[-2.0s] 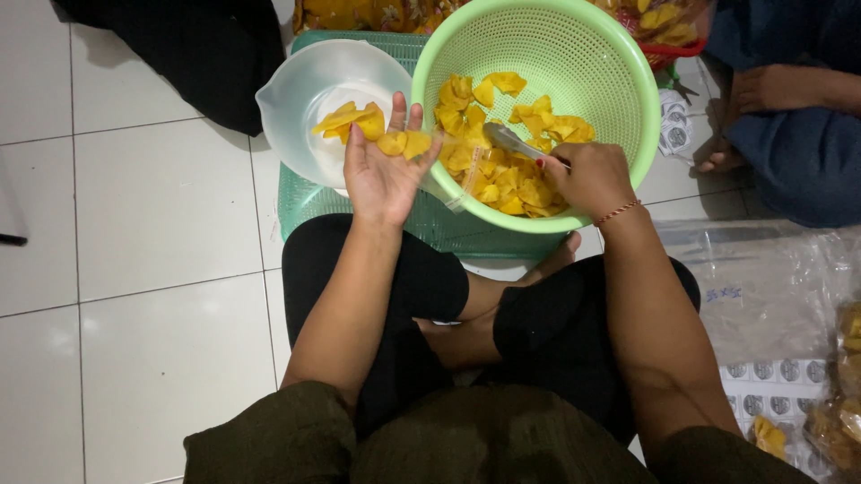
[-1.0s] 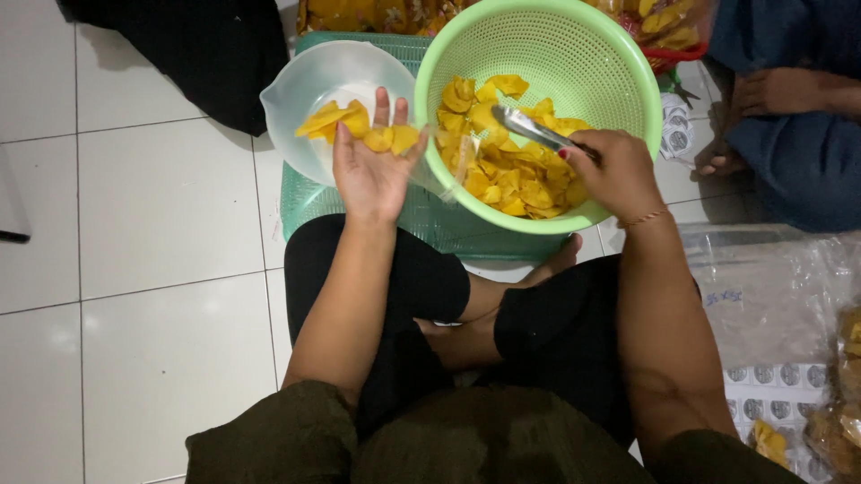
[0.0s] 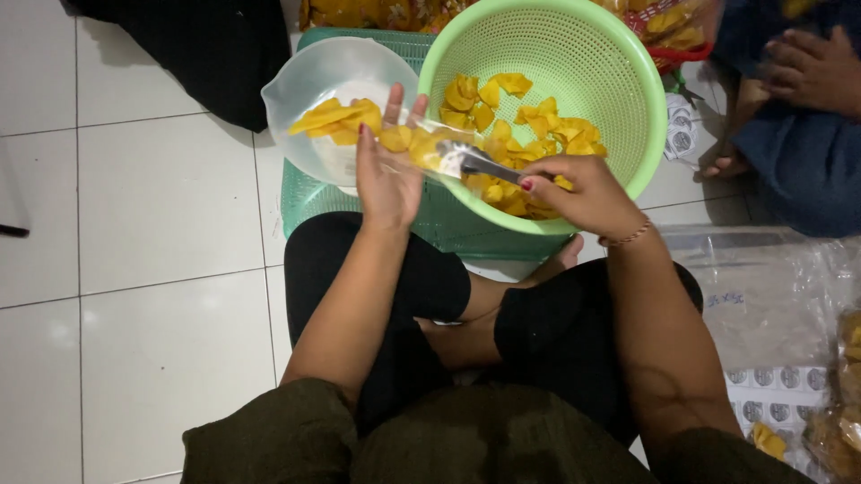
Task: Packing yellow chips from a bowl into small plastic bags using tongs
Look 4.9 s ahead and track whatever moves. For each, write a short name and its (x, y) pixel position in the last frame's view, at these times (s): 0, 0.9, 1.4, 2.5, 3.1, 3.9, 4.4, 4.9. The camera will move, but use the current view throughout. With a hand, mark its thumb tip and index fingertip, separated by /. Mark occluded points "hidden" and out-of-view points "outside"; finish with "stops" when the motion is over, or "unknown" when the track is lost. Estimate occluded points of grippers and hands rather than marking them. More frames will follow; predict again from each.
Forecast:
metal tongs: (495, 168) (553, 133) (546, 139) (486, 159) (492, 163) (483, 171) (481, 170) (523, 127)
left hand: (364, 125)/(396, 89) (352, 122)/(383, 94) (356, 123)/(386, 93) (375, 126)/(412, 97) (360, 126)/(382, 110) (384, 132)/(380, 103) (404, 134)/(416, 107) (368, 126)/(379, 101)
right hand: (532, 188)/(524, 177) (576, 150)/(583, 147) (570, 153)/(577, 150) (518, 183)/(515, 166) (519, 185)/(522, 169) (505, 192)/(511, 174) (497, 190)/(503, 174) (567, 161)/(524, 145)

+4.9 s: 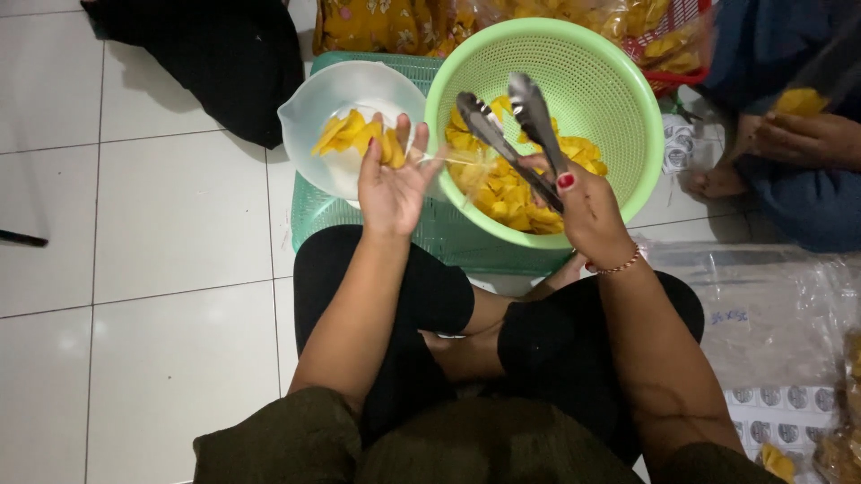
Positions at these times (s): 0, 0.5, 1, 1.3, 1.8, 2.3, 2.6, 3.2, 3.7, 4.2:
metal tongs: (522, 141) (524, 129) (502, 156) (502, 153) (504, 152) (506, 152) (509, 150) (508, 150) (508, 151) (520, 145)
small clear plastic bag of chips: (398, 151) (416, 152) (421, 153) (421, 153) (421, 153) (419, 150) (421, 152) (417, 156) (416, 152) (423, 155)
left hand: (372, 140)/(383, 115) (426, 158)/(421, 126) (441, 162)/(414, 121) (445, 160)/(412, 121) (448, 158)/(423, 133) (461, 164)/(427, 131) (457, 159)/(422, 127) (439, 157)/(409, 119) (441, 153)/(420, 129) (447, 155)/(421, 127)
right hand: (564, 174)/(523, 158) (531, 190)/(510, 162) (508, 199)/(533, 218) (518, 197)/(524, 212) (517, 193)/(524, 210) (513, 190)/(538, 215) (512, 192)/(525, 210) (512, 190)/(521, 209) (512, 190)/(528, 213) (521, 191)/(522, 198)

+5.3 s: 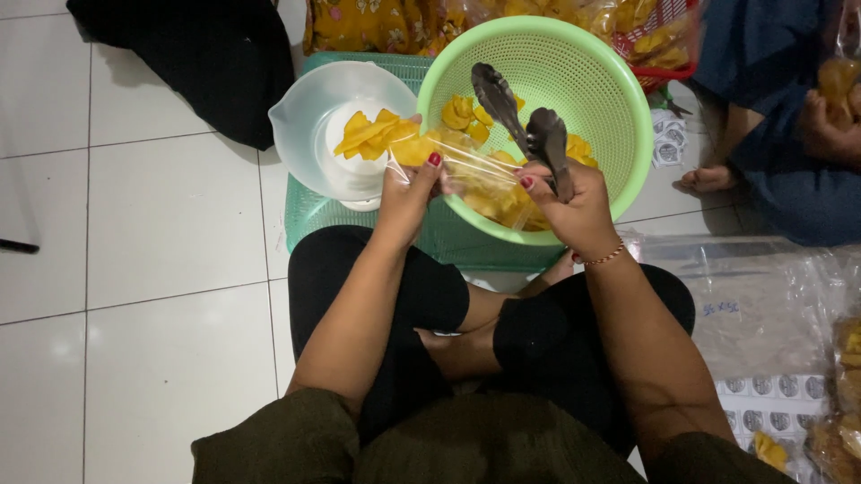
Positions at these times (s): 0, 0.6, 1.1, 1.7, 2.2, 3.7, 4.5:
metal tongs: (533, 136) (529, 133) (503, 145) (517, 132) (551, 106) (503, 138) (489, 228)
small clear plastic bag of chips: (430, 155) (425, 155) (414, 157) (368, 160) (356, 153) (378, 160) (378, 154)
left hand: (439, 150)/(433, 138) (389, 141)/(396, 112) (362, 131)/(389, 113) (344, 139)/(352, 131) (335, 136)/(302, 99) (382, 231)/(376, 214) (362, 229)/(348, 201)
right hand: (522, 180)/(518, 176) (525, 182)/(521, 179) (507, 190)/(524, 207) (513, 174)/(505, 174) (543, 159)/(535, 151) (516, 164)/(522, 135) (529, 250)/(516, 216)

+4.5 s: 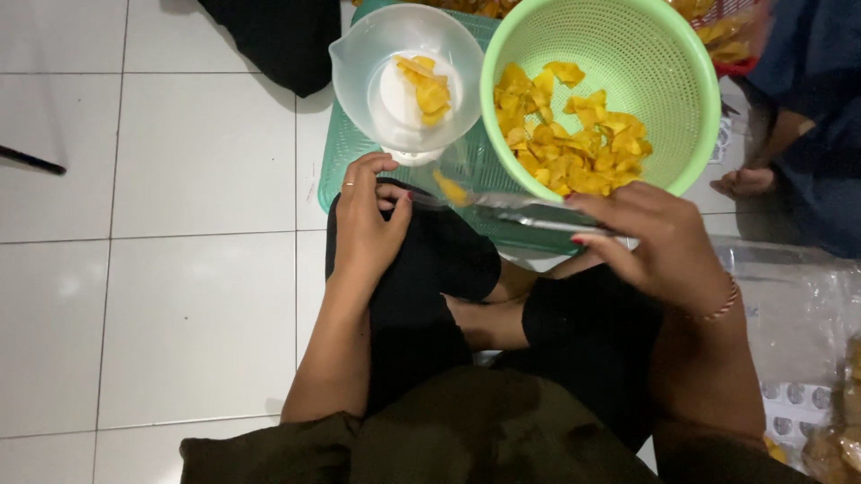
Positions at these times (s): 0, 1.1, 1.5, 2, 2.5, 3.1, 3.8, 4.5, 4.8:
metal tongs: (541, 212) (497, 208) (468, 191) (599, 111) (573, 112) (607, 119) (592, 126) (553, 206) (509, 216)
round yellow chip: (451, 188) (431, 162) (429, 140) stops
curled yellow chip: hidden hidden hidden hidden hidden hidden hidden (475, 182) (444, 190)
left hand: (403, 198)/(394, 167) (412, 203)/(403, 166) (408, 199)/(407, 164) (376, 184)/(375, 158) (362, 182)/(367, 159) (370, 187)/(367, 161) (363, 183)/(370, 165) (426, 205)/(404, 188) (423, 198)/(414, 198)
right hand: (581, 239)/(573, 202) (528, 231)/(525, 195) (489, 210)/(496, 184) (620, 143)/(633, 125) (592, 135)/(602, 125) (624, 143)/(636, 126) (611, 142)/(614, 135) (594, 236)/(582, 218) (541, 239)/(539, 233)

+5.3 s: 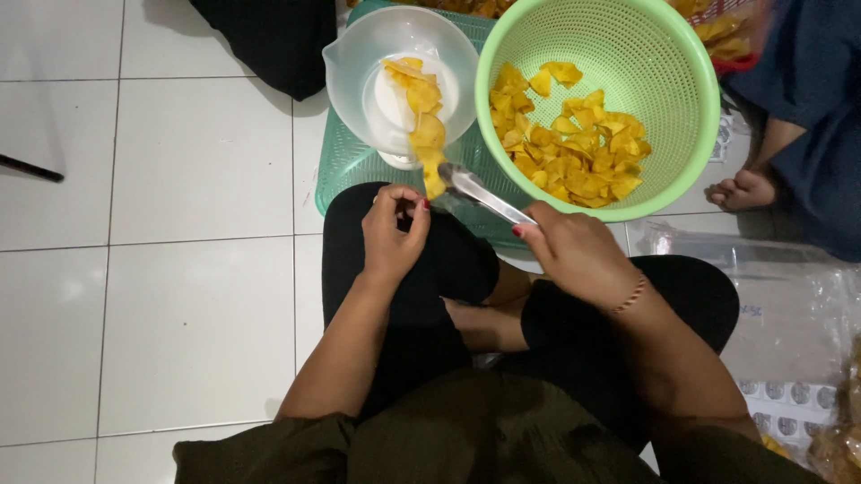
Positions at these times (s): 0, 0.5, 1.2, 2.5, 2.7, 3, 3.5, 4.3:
metal tongs: (491, 200) (473, 192) (478, 192) (486, 196) (471, 187) (485, 198) (514, 214) (629, 197)
small clear plastic bag of chips: (425, 124) (417, 124) (420, 124) (425, 129) (425, 132) (421, 142) (424, 133) (414, 128)
curled yellow chip: (432, 172) (423, 162) (430, 169) (434, 172) (438, 179) (450, 188) (444, 177) hidden
left hand: (422, 200)/(415, 201) (424, 200)/(417, 202) (422, 200)/(417, 201) (430, 205)/(424, 200) (437, 208)/(434, 202) (436, 208)/(434, 203) (428, 203)/(427, 198) (351, 94)/(336, 76)
right hand: (522, 231)/(529, 228) (498, 221)/(513, 216) (501, 220)/(526, 224) (508, 221)/(528, 225) (500, 212)/(520, 217) (521, 220)/(537, 224) (556, 235)/(570, 237) (630, 247)/(612, 219)

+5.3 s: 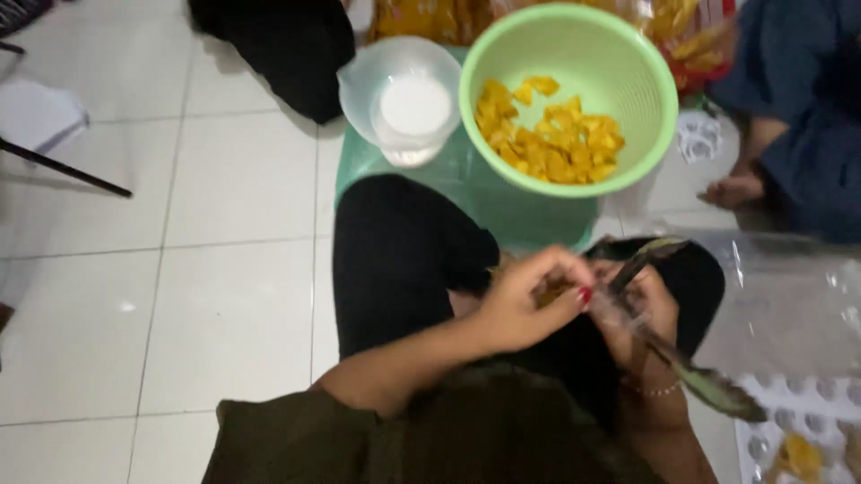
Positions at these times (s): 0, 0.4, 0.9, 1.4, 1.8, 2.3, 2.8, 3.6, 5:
metal tongs: (666, 329) outside outside outside outside (726, 105) (663, 122) (661, 176) (737, 171)
small clear plastic bag of chips: (572, 290) (702, 287) outside (786, 122) (771, 34) outside stops
left hand: (579, 300)/(584, 287) (725, 212)/(728, 197) (727, 166)/(735, 154) (386, 178)/(379, 171) (333, 253)/(332, 247) (363, 197)/(345, 195) (377, 173)/(357, 171) (370, 194)/(354, 191) (672, 227)/(683, 211)
right hand: (591, 301)/(606, 282) (755, 267)/(779, 259) outside (815, 119)/(827, 107) (808, 37)/(816, 24) (682, 125)/(680, 141) (667, 170)/(665, 181) (673, 197)/(670, 204) (682, 181)/(693, 182)

